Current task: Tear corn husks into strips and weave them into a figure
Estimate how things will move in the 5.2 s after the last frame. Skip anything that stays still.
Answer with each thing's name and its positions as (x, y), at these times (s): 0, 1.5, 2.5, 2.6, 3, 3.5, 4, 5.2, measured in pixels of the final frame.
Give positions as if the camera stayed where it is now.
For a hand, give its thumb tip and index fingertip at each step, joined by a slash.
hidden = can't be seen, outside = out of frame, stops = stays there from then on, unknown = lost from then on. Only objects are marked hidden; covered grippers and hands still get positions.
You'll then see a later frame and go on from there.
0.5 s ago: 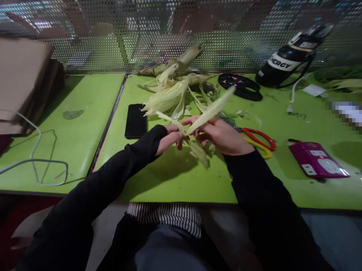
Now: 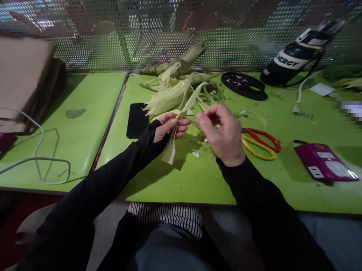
woven corn husk strips: (182, 117) (186, 127) (187, 126) (187, 127) (192, 131) (184, 126) stops
left hand: (181, 119)/(177, 118) (188, 133)/(185, 126) (188, 128)/(185, 136) (189, 129)/(187, 136) (193, 137)/(190, 139) (187, 129)/(182, 136) (185, 125)/(182, 130) (189, 125)/(185, 123)
right hand: (194, 118)/(198, 124) (188, 128)/(191, 135) (191, 122)/(192, 128) (193, 121)/(194, 127) (189, 123)/(193, 131) (188, 124)/(194, 129) (186, 131)/(192, 139) (186, 130)/(188, 130)

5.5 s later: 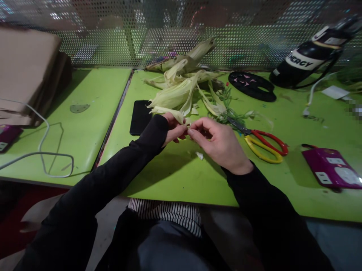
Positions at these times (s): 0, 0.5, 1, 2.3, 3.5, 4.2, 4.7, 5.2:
left hand: (189, 126)/(187, 124) (186, 127)/(188, 126) (191, 117)/(185, 126) (184, 125)/(191, 121) (193, 134)/(194, 136) (192, 129)/(192, 133) (184, 127)/(191, 125) (183, 116)/(185, 119)
right hand: (188, 131)/(191, 133) (189, 123)/(187, 119) (189, 124)/(197, 131) (199, 116)/(194, 124) (185, 125)/(189, 130) (190, 121)/(188, 124) (189, 119)/(187, 126) (172, 141)/(181, 140)

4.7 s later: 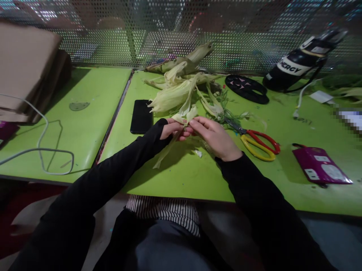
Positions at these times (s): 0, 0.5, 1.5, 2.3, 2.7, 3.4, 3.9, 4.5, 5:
woven corn husk strips: (186, 123) (180, 122) (188, 122) (183, 127) (191, 127) (186, 132) (189, 132) (191, 133) (193, 134)
left hand: (184, 126)/(191, 124) (183, 115)/(186, 118) (191, 123)/(186, 123) (187, 121)/(182, 119) (195, 129)/(191, 127) (188, 135)/(181, 135) (197, 138)/(187, 143) (196, 135)/(191, 138) (194, 139)/(188, 140)
right hand: (190, 118)/(187, 125) (172, 139)/(181, 139) (189, 123)/(194, 127) (184, 130)/(184, 129) (189, 125)/(189, 125) (187, 134)/(191, 126) (196, 126)/(191, 120) (190, 122)/(189, 128) (201, 116)/(194, 120)

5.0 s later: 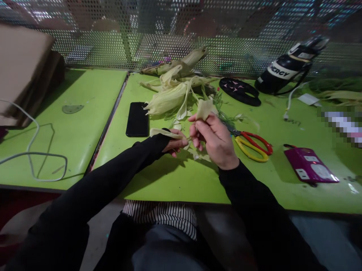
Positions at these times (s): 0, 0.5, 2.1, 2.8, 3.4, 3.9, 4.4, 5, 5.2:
woven corn husk strips: (188, 137) (183, 133) (181, 129) (180, 130) (185, 126) stops
left hand: (189, 141)/(184, 142) (185, 135)/(184, 135) (182, 133)/(181, 130) (179, 135)/(177, 123) (186, 134)/(184, 125) (191, 135)/(186, 132) (189, 132)/(186, 132) (187, 135)/(181, 119) (187, 134)/(178, 119)
right hand: (195, 119)/(189, 123) (189, 129)/(184, 133) (184, 131)/(184, 132) (185, 130)/(184, 133) (191, 127)/(192, 121) (191, 128)/(191, 124) (190, 131)/(189, 128) (186, 126)/(188, 123) (186, 128)/(188, 127)

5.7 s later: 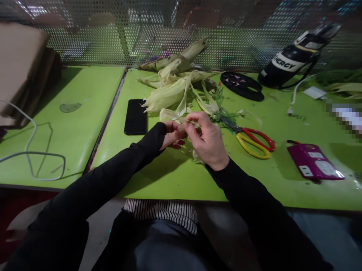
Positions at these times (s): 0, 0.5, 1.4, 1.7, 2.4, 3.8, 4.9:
woven corn husk strips: (183, 125) (191, 132) (186, 129) (188, 129) (185, 126) (188, 132) (189, 136)
left hand: (188, 131)/(181, 132) (194, 141)/(180, 142) (194, 139)/(186, 143) (190, 139)/(188, 141) (186, 129)/(184, 137) (192, 139)/(190, 134) (196, 140)/(193, 136)
right hand: (185, 123)/(183, 122) (194, 117)/(191, 115) (189, 120)/(186, 117) (190, 117)/(192, 117) (187, 120)/(187, 122) (186, 116)/(186, 127) (198, 111)/(196, 121)

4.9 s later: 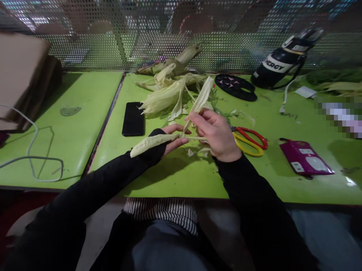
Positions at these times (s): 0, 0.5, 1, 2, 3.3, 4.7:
woven corn husk strips: (183, 135) (178, 130) (182, 134) (177, 136) (178, 129) (180, 130)
right hand: (190, 112)/(189, 121) (180, 123)/(181, 130) (183, 117)/(183, 127) (176, 135)/(176, 135) (184, 117)/(184, 131) (181, 127)/(177, 131)

